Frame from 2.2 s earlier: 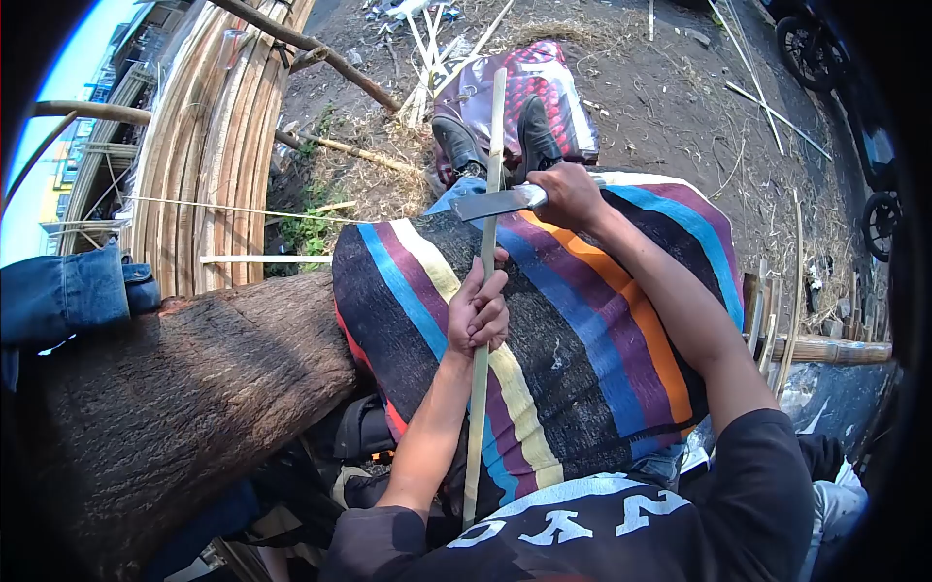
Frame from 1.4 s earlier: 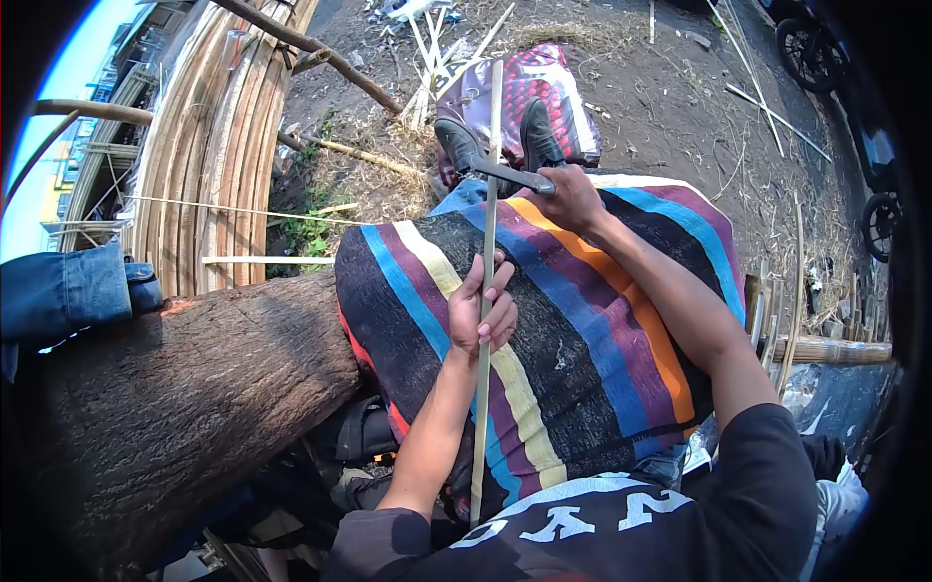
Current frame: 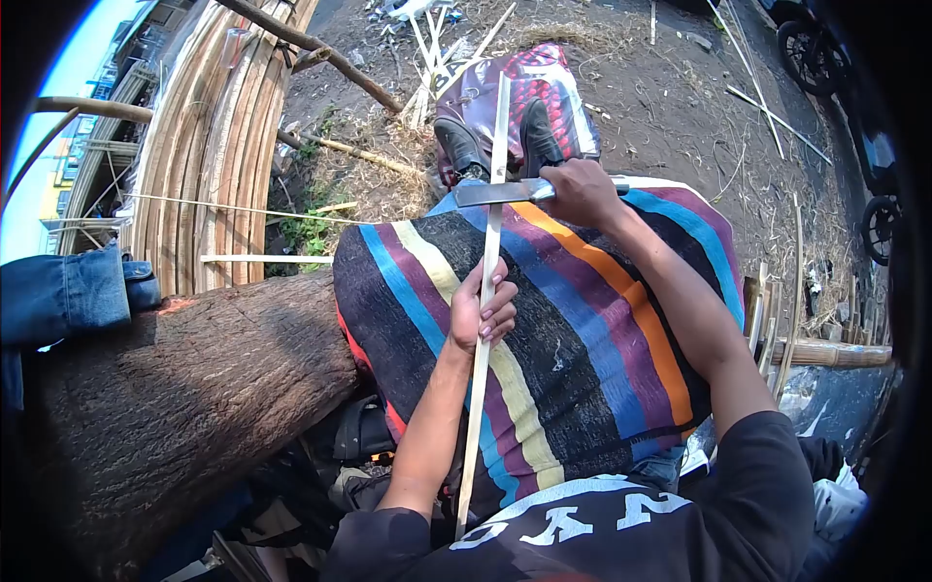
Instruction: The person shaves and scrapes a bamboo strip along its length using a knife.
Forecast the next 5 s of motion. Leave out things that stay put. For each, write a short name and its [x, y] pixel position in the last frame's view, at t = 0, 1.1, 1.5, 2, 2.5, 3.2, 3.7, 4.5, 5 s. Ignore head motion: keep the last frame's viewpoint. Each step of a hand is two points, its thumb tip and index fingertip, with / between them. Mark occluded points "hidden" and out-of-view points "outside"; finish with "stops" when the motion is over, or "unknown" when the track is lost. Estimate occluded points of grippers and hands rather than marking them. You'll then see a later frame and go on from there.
long pale bamboo strip: [488, 291] [477, 301] [480, 295] [482, 294] [482, 299] [480, 303] [486, 323] [490, 294] [492, 338]
broad-bladed knife with metal handle: [524, 191] [527, 176] [529, 153] [526, 181] [523, 187] [563, 148] [544, 172] [563, 170] [568, 143]
left hand: [485, 259]/[495, 278] [478, 255]/[481, 272] [482, 261]/[482, 280] [483, 256]/[486, 274] [479, 257]/[484, 277] [474, 253]/[484, 276] [471, 251]/[485, 271] [488, 251]/[501, 274] [499, 257]/[513, 287]
right hand: [549, 186]/[554, 181] [551, 180]/[555, 174] [547, 174]/[554, 170] [552, 189]/[556, 185] [543, 187]/[546, 180] [572, 165]/[575, 151] [548, 184]/[565, 182] [566, 180]/[572, 175] [575, 160]/[583, 160]

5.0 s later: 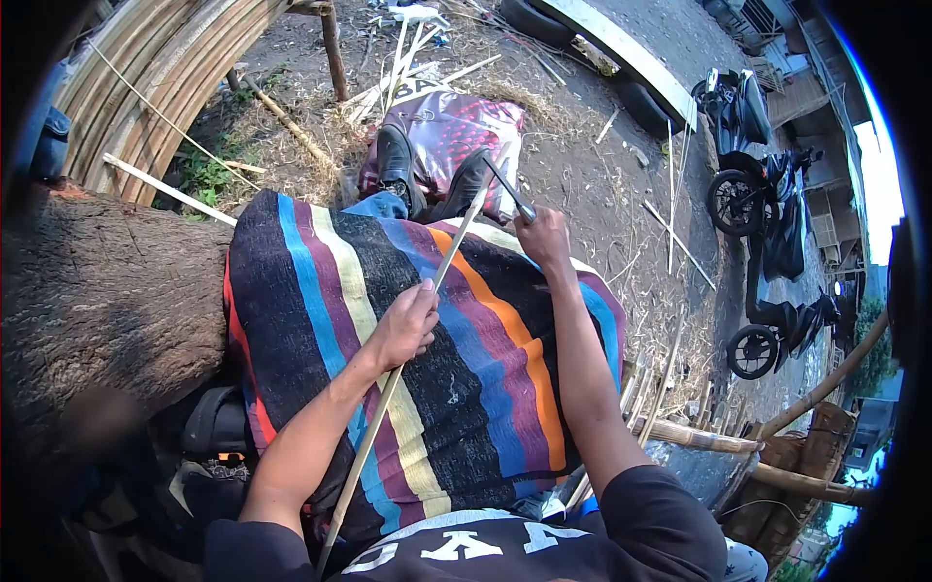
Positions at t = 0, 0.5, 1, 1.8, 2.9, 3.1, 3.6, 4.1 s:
long pale bamboo strip: [402, 356] [400, 375] [400, 371] [407, 352] [414, 329] [418, 321] [420, 317] [428, 322]
broad-bladed knife with metal handle: [518, 201] [501, 219] [505, 213] [525, 193] [508, 197] [506, 215] [506, 209] [522, 188]
left hand: [434, 279]/[436, 312] [444, 290]/[436, 308] [436, 287]/[455, 302] [430, 293]/[457, 305] [418, 291]/[445, 297] [420, 292]/[445, 301] [423, 293]/[451, 300] [431, 294]/[457, 305]
right hand: [518, 217]/[524, 220] [503, 228]/[505, 222] [502, 224]/[510, 227] [514, 203]/[526, 209] [503, 210]/[509, 214] [501, 215]/[507, 221] [505, 208]/[509, 209] [511, 207]/[518, 213]

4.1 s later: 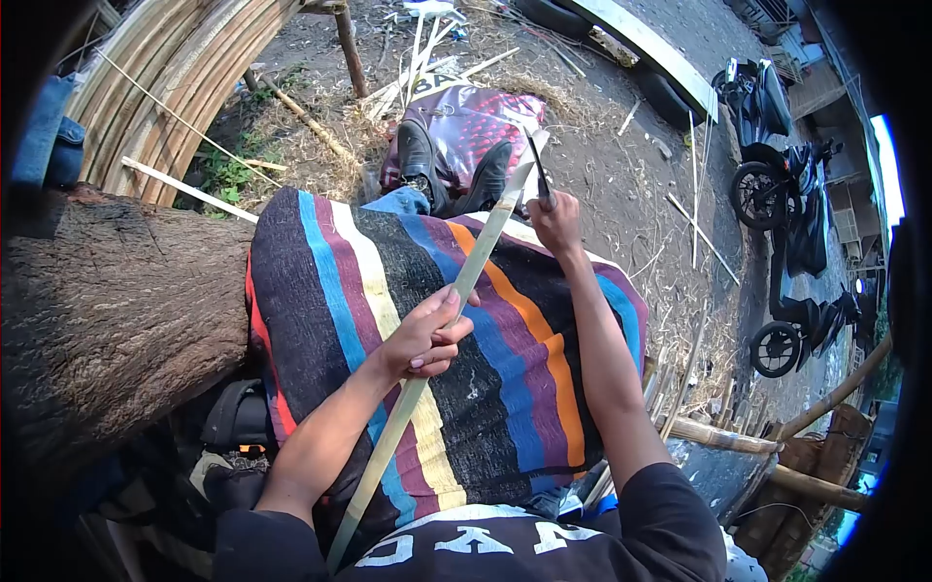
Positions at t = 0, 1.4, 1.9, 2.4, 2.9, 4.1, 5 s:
long pale bamboo strip: [447, 317] [415, 315] [416, 320] [410, 321] [410, 330] [431, 299] [418, 296]
broad-bladed knife with metal handle: [542, 182] [483, 217] [479, 250] [471, 258] [472, 249] [490, 208] [482, 214]
left hand: [450, 290]/[476, 300] [434, 268]/[452, 276] [450, 294]/[457, 271] [448, 293]/[453, 270] [431, 261]/[447, 269] [442, 253]/[445, 268] [424, 238]/[427, 249]
right hand: [532, 201]/[539, 207] [487, 238]/[489, 232] [488, 257]/[498, 256] [479, 272]/[487, 270] [488, 259]/[496, 257] [489, 215]/[496, 246] [473, 227]/[480, 253]

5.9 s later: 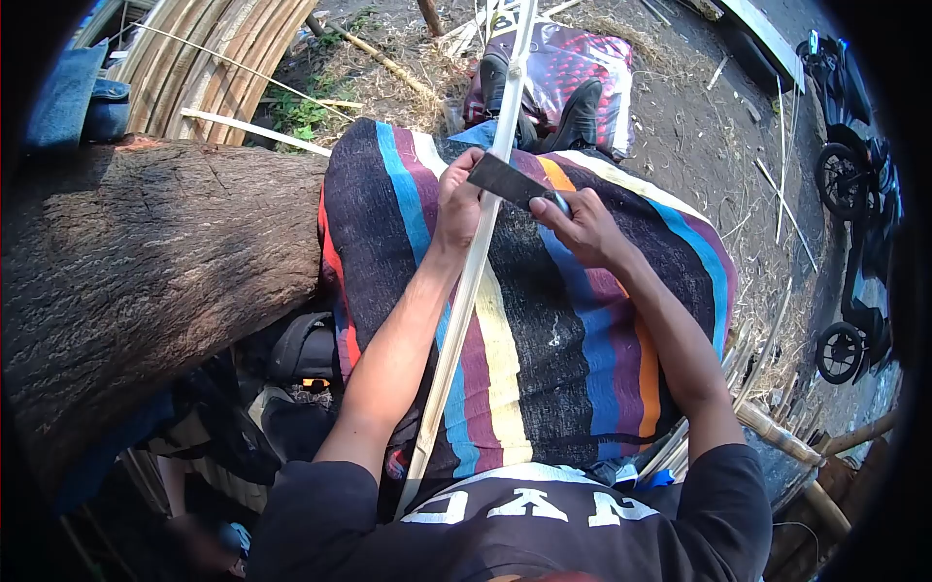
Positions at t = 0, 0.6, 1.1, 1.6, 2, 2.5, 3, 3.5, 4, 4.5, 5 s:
long pale bamboo strip: [484, 230] [459, 232] [450, 231] [448, 236] [445, 237] [442, 236] [442, 237] [444, 240] [494, 236] [518, 219] [477, 235]
broad-bladed knife with metal handle: [537, 198] [504, 251] [501, 251] [488, 284] [497, 254] [490, 275] [481, 318] [484, 324] [522, 209] [604, 146] [533, 189]
left hand: [493, 150]/[500, 163] [468, 140]/[472, 148] [456, 135]/[464, 144] [452, 126]/[459, 140] [449, 127]/[458, 136] [446, 125]/[453, 138] [443, 124]/[450, 133] [454, 123]/[462, 134] [510, 151]/[516, 158] [539, 169]/[548, 191] [488, 140]/[503, 154]
right hand: [537, 193]/[550, 212] [508, 246]/[532, 253] [502, 248]/[526, 258] [490, 280]/[518, 279] [493, 265]/[518, 274] [490, 278]/[518, 284] [486, 307]/[516, 298] [491, 334]/[511, 314] [490, 239]/[513, 250] [574, 165]/[569, 157] [529, 193]/[546, 223]

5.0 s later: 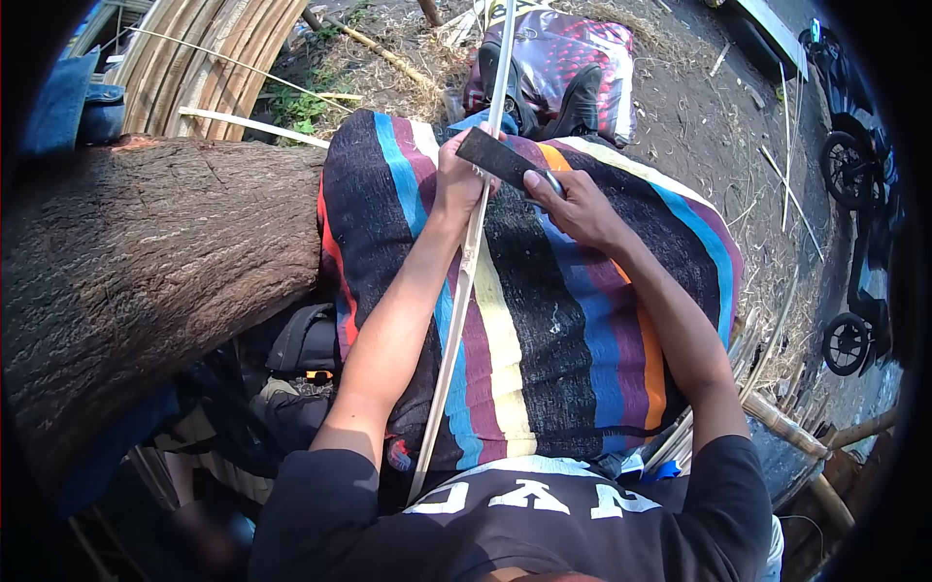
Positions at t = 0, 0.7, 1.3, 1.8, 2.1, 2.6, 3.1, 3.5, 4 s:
long pale bamboo strip: [476, 221] [464, 231] [456, 226] [455, 229] [451, 228] [463, 230] [512, 221] [542, 194] [509, 184]
broad-bladed knife with metal handle: [532, 173] [506, 203] [491, 261] [489, 268] [483, 291] [482, 294] [543, 179] [565, 155] [564, 153]
left hand: [485, 125]/[501, 139] [465, 119]/[484, 130] [459, 118]/[475, 129] [457, 115]/[475, 126] [450, 111]/[470, 123] [476, 120]/[488, 131] [512, 152]/[532, 163] [538, 175]/[550, 192] [515, 151]/[523, 169]
right hand: [527, 177]/[547, 208] [497, 215]/[528, 230] [488, 262]/[520, 267] [487, 276]/[512, 278] [480, 300]/[506, 290] [498, 317]/[454, 272] [550, 223]/[540, 195] [573, 196]/[571, 177] [565, 149]/[575, 182]

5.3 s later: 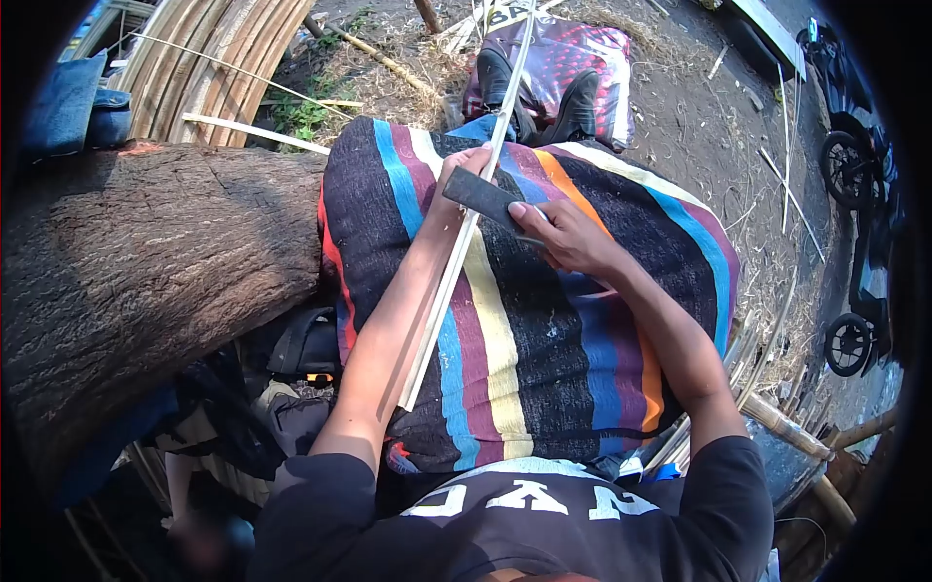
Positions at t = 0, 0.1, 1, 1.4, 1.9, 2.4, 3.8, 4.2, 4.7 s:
broad-bladed knife with metal handle: [518, 212] [529, 176] [480, 268] [487, 246] [456, 351] [537, 190] [498, 246] [501, 244] [487, 267]
left hand: [492, 146]/[493, 160] [496, 147]/[497, 162] [477, 137]/[486, 152] [478, 137]/[486, 152] [476, 136]/[484, 151] [493, 142]/[500, 154] [486, 143]/[489, 164] [485, 140]/[489, 158] [490, 146]/[492, 167]
right hand: [520, 198]/[545, 237] [527, 184]/[548, 226] [481, 263]/[499, 284] [480, 265]/[495, 283] [463, 348]/[480, 342] [538, 189]/[560, 228] [496, 246]/[524, 279] [498, 242]/[522, 280] [486, 261]/[516, 296]

